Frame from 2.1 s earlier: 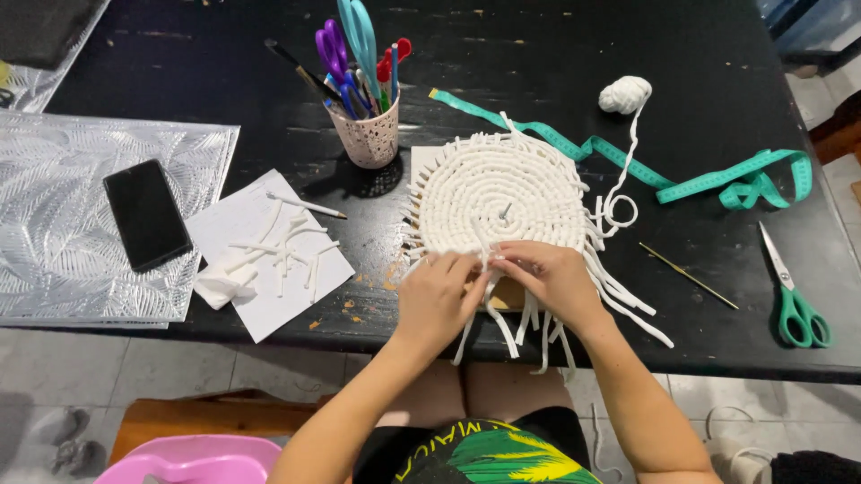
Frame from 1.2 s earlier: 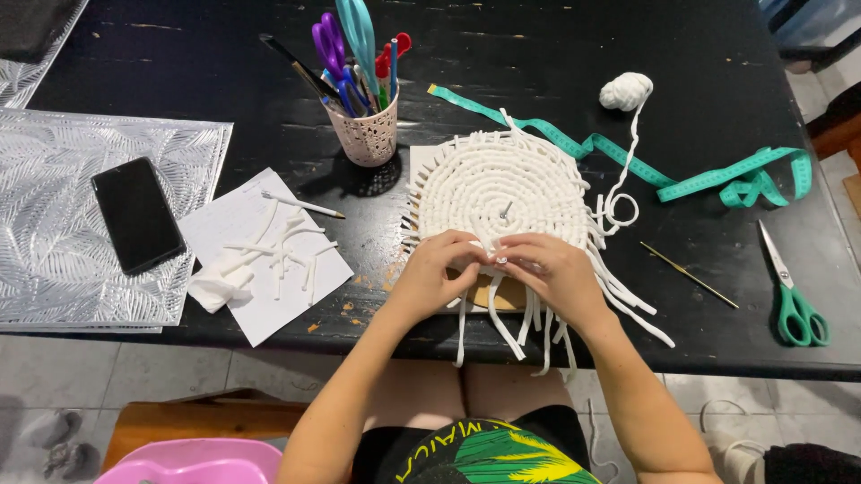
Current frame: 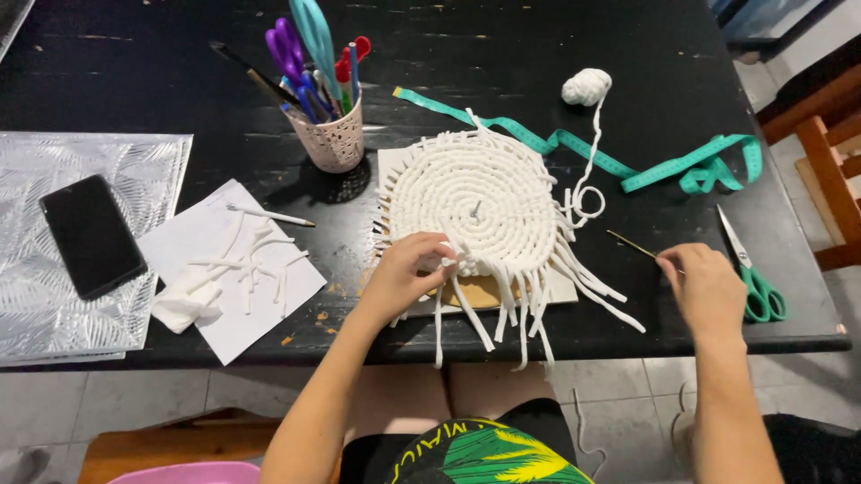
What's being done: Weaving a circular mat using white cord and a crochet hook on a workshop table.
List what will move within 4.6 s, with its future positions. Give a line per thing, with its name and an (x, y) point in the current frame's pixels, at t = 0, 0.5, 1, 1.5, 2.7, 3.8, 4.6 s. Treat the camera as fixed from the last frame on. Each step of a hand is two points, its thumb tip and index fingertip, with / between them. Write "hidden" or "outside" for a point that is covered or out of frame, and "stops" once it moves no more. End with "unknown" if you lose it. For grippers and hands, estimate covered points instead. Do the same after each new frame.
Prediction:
gold crochet hook: (651, 255) (569, 260) (556, 226) (517, 232) (476, 211) (498, 224) (506, 219)
right hand: (662, 260)/(665, 259) (578, 271)/(563, 256) (629, 248)/(575, 233) (519, 231)/(517, 229) (469, 200)/(473, 187) (492, 209)/(505, 204) (495, 218)/(511, 205)

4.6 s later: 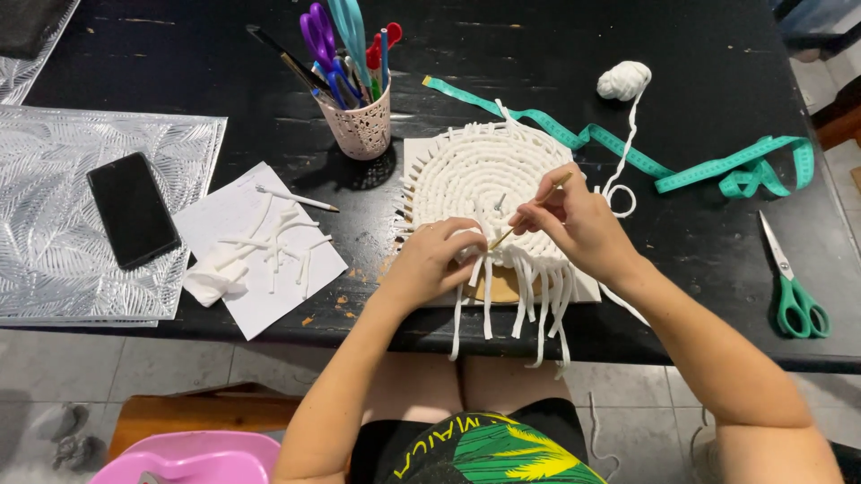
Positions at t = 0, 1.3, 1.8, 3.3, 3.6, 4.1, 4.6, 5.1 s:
gold crochet hook: (529, 212) (556, 234) (543, 243) (510, 238) (506, 237) (505, 238) (505, 239) (511, 229)
right hand: (518, 212)/(536, 199) (570, 219)/(588, 220) (570, 231)/(579, 234) (489, 250)/(501, 252) (483, 245)/(491, 245) (500, 246)/(499, 240) (484, 248)/(493, 252) (495, 249)/(502, 241)

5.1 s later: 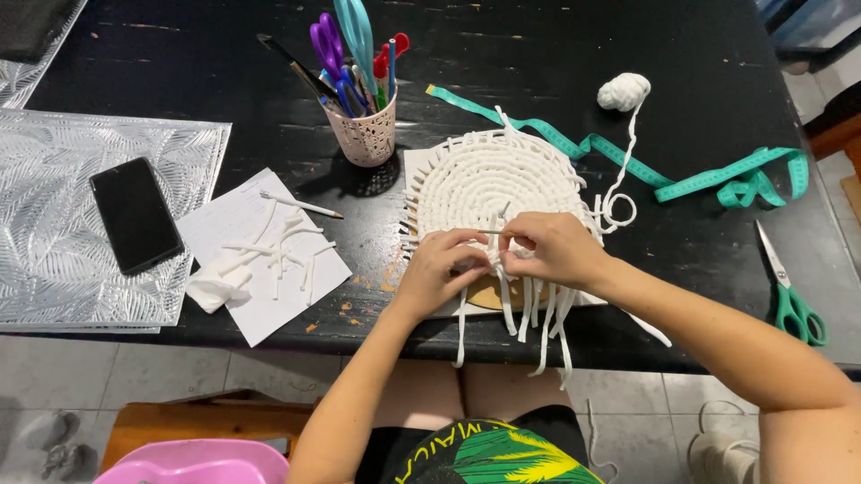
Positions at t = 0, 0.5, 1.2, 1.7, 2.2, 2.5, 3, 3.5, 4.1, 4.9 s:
gold crochet hook: (518, 237) (516, 249) (521, 226) (523, 224) (525, 222) (526, 221) (510, 246) (525, 222) (596, 199) (529, 211)
right hand: (502, 257)/(509, 248) (498, 255)/(502, 259) (504, 253)/(515, 245) (503, 254)/(505, 253) (506, 260)/(509, 254) (506, 248)/(510, 240) (509, 248)/(499, 244) (496, 246)/(497, 237) (588, 182)/(557, 223) (513, 226)/(521, 211)

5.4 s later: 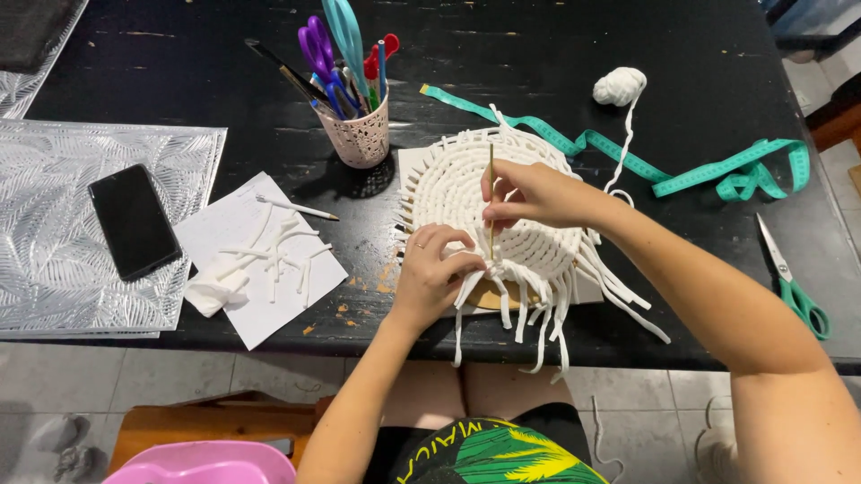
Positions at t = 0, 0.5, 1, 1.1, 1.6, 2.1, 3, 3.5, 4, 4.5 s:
gold crochet hook: (491, 204) (507, 204) (519, 205) (523, 201) (528, 198) (540, 218) (541, 234) (551, 231) (533, 221) (498, 246)
right hand: (482, 217)/(486, 203) (496, 221)/(497, 199) (506, 217)/(512, 195) (509, 216)/(517, 194) (511, 215)/(520, 192) (530, 218)/(547, 201) (537, 225)/(555, 222) (539, 226)/(561, 222) (541, 206)/(555, 212) (500, 240)/(494, 241)

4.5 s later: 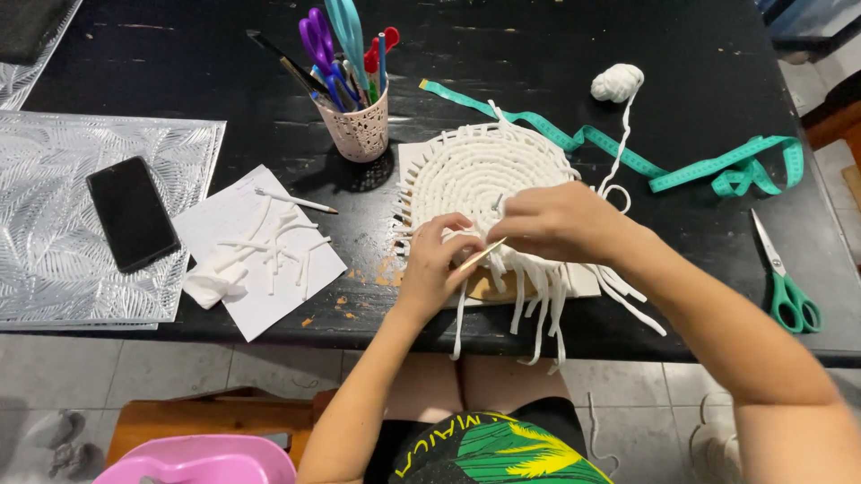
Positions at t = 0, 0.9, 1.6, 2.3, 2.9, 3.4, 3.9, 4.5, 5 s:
gold crochet hook: (500, 241) (492, 231) (500, 180) (510, 161) (514, 197) (506, 252) (499, 309) (541, 349) (529, 295)
left hand: (481, 256)/(478, 248) (486, 260)/(481, 251) (496, 254)/(482, 237) (498, 256)/(489, 242) (492, 266)/(482, 245) (478, 268)/(466, 254) (490, 265)/(486, 248) (488, 251)/(466, 256) (490, 247)/(459, 253)
right hand: (502, 235)/(496, 236) (489, 237)/(486, 234) (478, 205)/(482, 198) (482, 186)/(483, 180) (501, 216)/(510, 227) (484, 261)/(482, 256) (495, 278)/(484, 273) (538, 361)/(562, 349) (527, 306)/(528, 294)

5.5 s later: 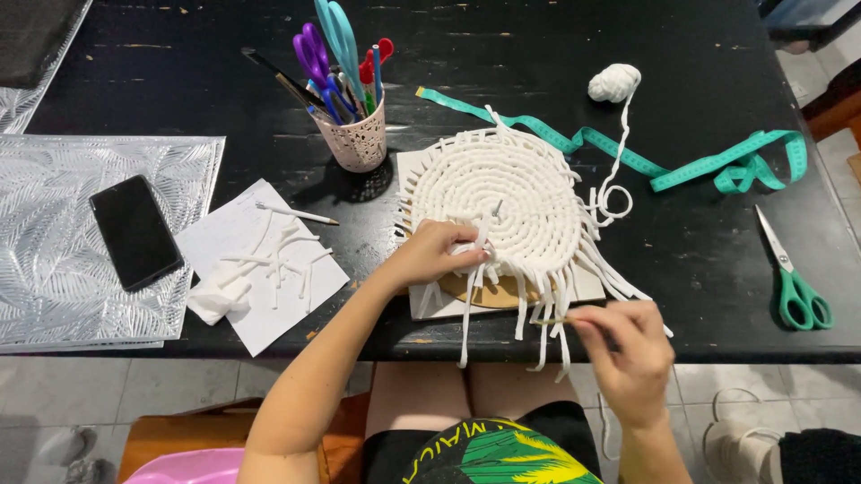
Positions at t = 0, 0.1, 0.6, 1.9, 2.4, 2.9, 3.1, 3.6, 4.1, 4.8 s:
gold crochet hook: (576, 320) (592, 334) (532, 330) (520, 294) (526, 294) (523, 281) (527, 275) (531, 272) (532, 273) (533, 262)
left hand: (488, 253)/(454, 259) (487, 253)/(452, 259) (488, 253)/(454, 259) (485, 249)/(483, 261) (484, 253)/(468, 261) (495, 255)/(483, 245) (495, 260)/(480, 248) (495, 269)/(482, 267) (486, 267)/(488, 261) (487, 265)/(490, 264)
right hand: (579, 322)/(572, 314) (589, 333)/(576, 327) (589, 353)/(539, 338) (525, 308)/(518, 293) (526, 304)/(519, 289) (537, 294)/(523, 282) (542, 286)/(525, 276) (561, 278)/(535, 268) (559, 280)/(540, 271) (561, 254)/(545, 255)

